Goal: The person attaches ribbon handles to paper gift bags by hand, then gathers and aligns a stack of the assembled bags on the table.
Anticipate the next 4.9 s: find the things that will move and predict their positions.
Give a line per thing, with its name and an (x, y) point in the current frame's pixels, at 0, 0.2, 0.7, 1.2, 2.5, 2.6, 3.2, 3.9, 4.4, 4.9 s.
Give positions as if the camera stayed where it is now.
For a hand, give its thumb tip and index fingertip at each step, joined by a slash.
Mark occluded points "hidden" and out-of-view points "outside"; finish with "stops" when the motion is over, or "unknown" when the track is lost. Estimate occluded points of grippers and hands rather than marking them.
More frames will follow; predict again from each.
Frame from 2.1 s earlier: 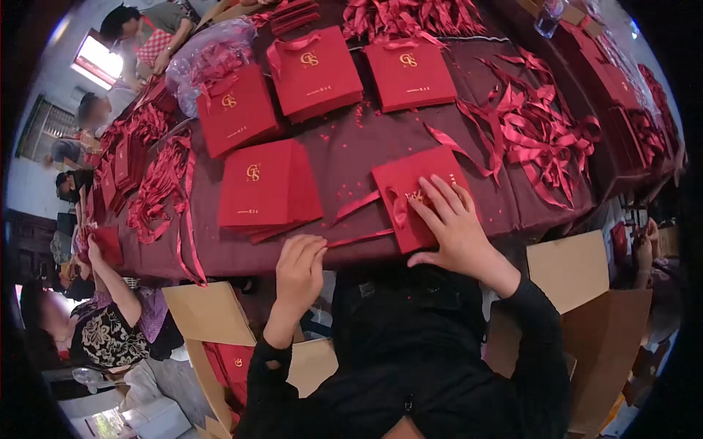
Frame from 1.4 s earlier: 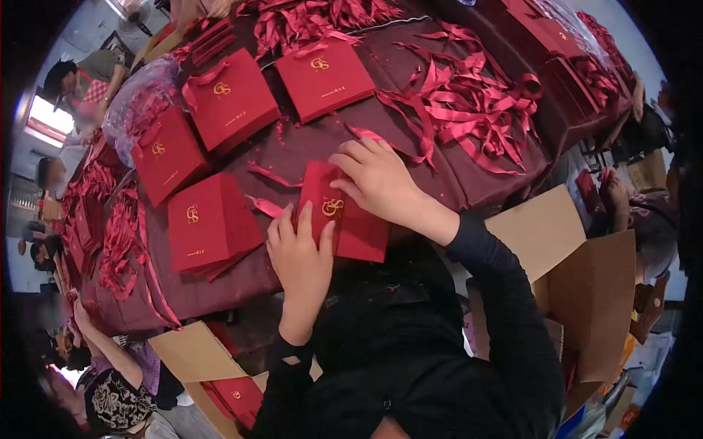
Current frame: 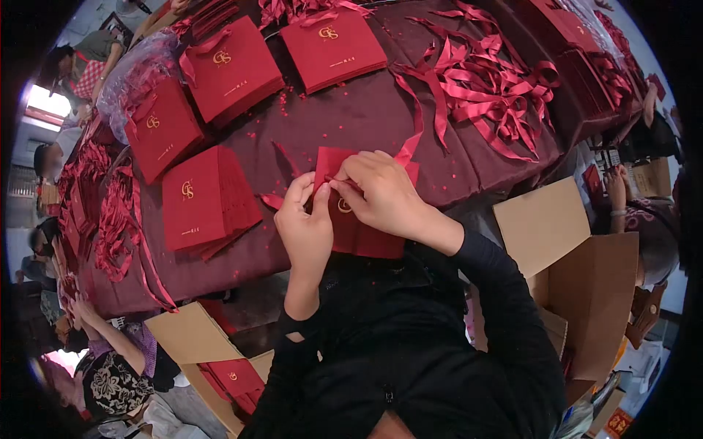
red paper gift bag: (362, 209) (364, 209) (368, 197) (380, 189) (381, 186) (381, 185) (374, 185) (379, 191) stops
red satin ribbon: (409, 148) (411, 152) (414, 133) (417, 135) (323, 169) (323, 169) (362, 161) (354, 201) (388, 178) (390, 191)
left hand: (325, 185)/(317, 175) (327, 185)/(321, 173) (321, 190)/(324, 171) (331, 179)/(330, 168) (251, 159)/(246, 154) (251, 160)/(246, 153) (350, 229)/(344, 209) (333, 226)/(323, 218) (336, 227)/(326, 217) (338, 225)/(330, 216)
right hand: (339, 185)/(349, 181) (339, 186)/(348, 183) (342, 172)/(345, 162) (346, 174)/(352, 165) (348, 178)/(358, 165) (349, 177)/(359, 165) (429, 150)/(412, 135) (380, 290)/(366, 287) (362, 220)/(353, 210) (355, 221)/(360, 213)

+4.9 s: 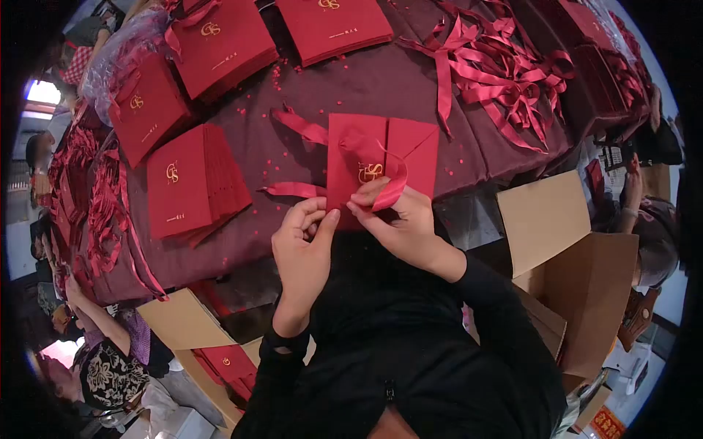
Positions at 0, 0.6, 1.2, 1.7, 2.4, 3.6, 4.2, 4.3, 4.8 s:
red paper gift bag: (381, 170) (386, 170) (382, 172) (383, 171) (391, 173) (371, 193) (333, 6) (332, 8) outside
red satin ribbon: (393, 176) (372, 192) (371, 187) (375, 184) (373, 170) (335, 182) outside outside outside
left hand: (334, 211)/(325, 201) (336, 210)/(330, 200) (337, 210)/(331, 200) (340, 212)/(335, 199) (337, 207)/(339, 194) (228, 226)/(219, 212) (204, 229)/(188, 211) (205, 228)/(191, 210) (221, 223)/(206, 202)
right hand: (353, 207)/(359, 199) (347, 213)/(351, 207) (347, 206)/(353, 200) (352, 205)/(358, 197) (355, 208)/(360, 192) (401, 221)/(387, 196) outside outside outside

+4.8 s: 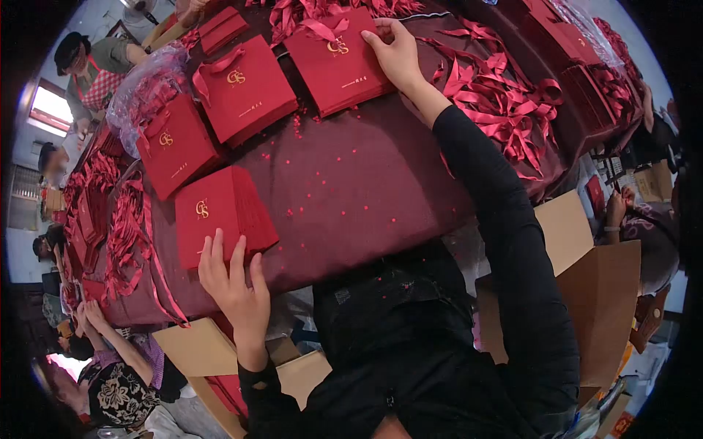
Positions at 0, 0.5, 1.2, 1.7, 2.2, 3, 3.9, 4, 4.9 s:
red paper gift bag: (341, 58) (332, 8) (347, 66) stops
red paper gift bag: (205, 217) (205, 217) (205, 217) (212, 220) (299, 228) (363, 216) (364, 237) (366, 237) (376, 233)
red satin ribbon: hidden (445, 139) (445, 139) (445, 139) (445, 139) (440, 147) (411, 160) (412, 160) (411, 155)
right hand: (362, 31)/(372, 23) outside (372, 34)/(377, 29) (366, 33)/(374, 28) (393, 13)/(410, 8) (433, 159)/(433, 151) (363, 207)/(370, 200) (362, 212)/(369, 207) (356, 206)/(364, 208)

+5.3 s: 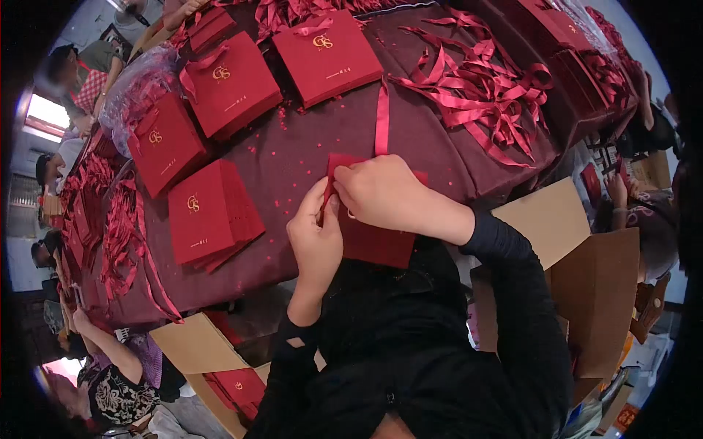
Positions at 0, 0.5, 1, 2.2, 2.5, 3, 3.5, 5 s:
red paper gift bag: (371, 216) (374, 208) (364, 206) (361, 197) (362, 196) (360, 198) (362, 197) (380, 181)
red satin ribbon: (382, 132) (389, 123) (329, 179) (348, 163) (361, 161) (351, 193) (337, 208) (354, 191)
left hand: (329, 195)/(322, 177) (318, 187)/(323, 176) (265, 190)/(264, 181) (340, 233)/(314, 208) (328, 234)/(314, 215) (319, 236)/(314, 225) (318, 231)/(314, 224) (300, 235)/(299, 229)
right hand: (343, 201)/(351, 197) (346, 186)/(352, 177) (341, 189)/(356, 174) (358, 191)/(346, 204) (354, 207)/(351, 206) (342, 231)/(343, 223) (336, 234)/(341, 225) (358, 225)/(375, 187)

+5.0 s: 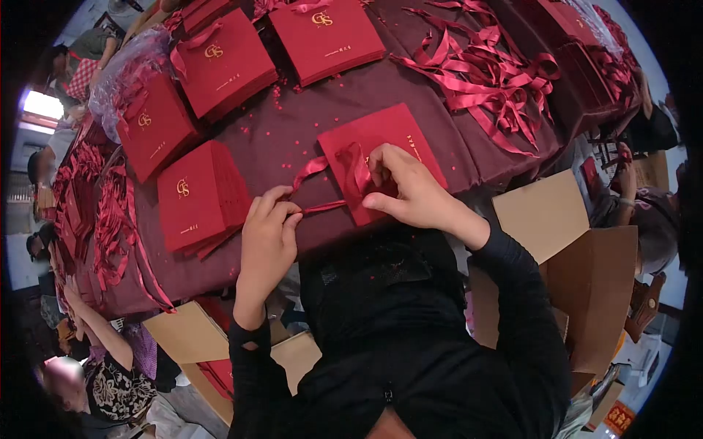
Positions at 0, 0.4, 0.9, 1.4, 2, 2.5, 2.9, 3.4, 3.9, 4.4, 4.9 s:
red paper gift bag: (381, 164) (381, 163) (382, 165) (378, 170) (353, 181) (353, 181) (353, 192) (358, 198) (366, 197) (373, 195) (387, 193)
red satin ribbon: (354, 173) (355, 172) (350, 186) (347, 188) (298, 157) stops
red satin ribbon: hidden hidden hidden hidden hidden (449, 82) (448, 139) (437, 142) (435, 143) (434, 147) (429, 134)
left hand: (295, 219)/(294, 214) (294, 191)/(294, 186) (283, 243)/(286, 235) (275, 248)/(281, 237) (254, 200)/(243, 170) (330, 166)/(301, 146) (324, 167)/(307, 153) (312, 175)/(309, 158) (326, 175)/(319, 157) (330, 174)/(323, 156) (327, 177)/(329, 160)
right hand: (358, 210)/(376, 170) (359, 199)/(375, 170) (367, 171)/(384, 161) (391, 229)/(364, 176) (384, 80)/(386, 66) (391, 59)/(392, 59) (344, 151)/(344, 142) (342, 170)/(342, 158) (344, 176)/(344, 168) (339, 171)/(344, 162) (354, 173)/(354, 165)

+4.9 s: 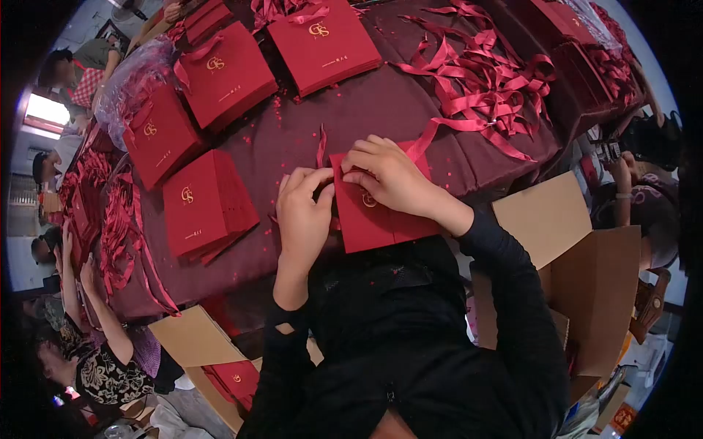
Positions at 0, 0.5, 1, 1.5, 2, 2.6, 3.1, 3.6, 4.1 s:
red paper gift bag: (384, 200) (380, 199) (373, 204) (374, 203) (372, 200) (365, 191) (363, 177) (368, 180) (368, 180)
red satin ribbon: (424, 140) (429, 142) (432, 145) (424, 153) (345, 174) (346, 165) (361, 193) (361, 167) (352, 166)
left hand: (326, 185)/(327, 168) (326, 182)/(325, 174) (317, 184)/(315, 175) (275, 179)/(270, 175) (255, 168)/(252, 162) (334, 218)/(308, 198) (325, 209)/(306, 198) (318, 206)/(312, 194) (321, 210)/(315, 198)
right hand: (351, 180)/(351, 173) (349, 184)/(357, 165) (349, 179)/(349, 166) (340, 178)/(345, 166) (349, 188)/(351, 174) (368, 192)/(372, 180) (384, 253)/(372, 255) (338, 205)/(335, 198) (337, 199)/(336, 192)

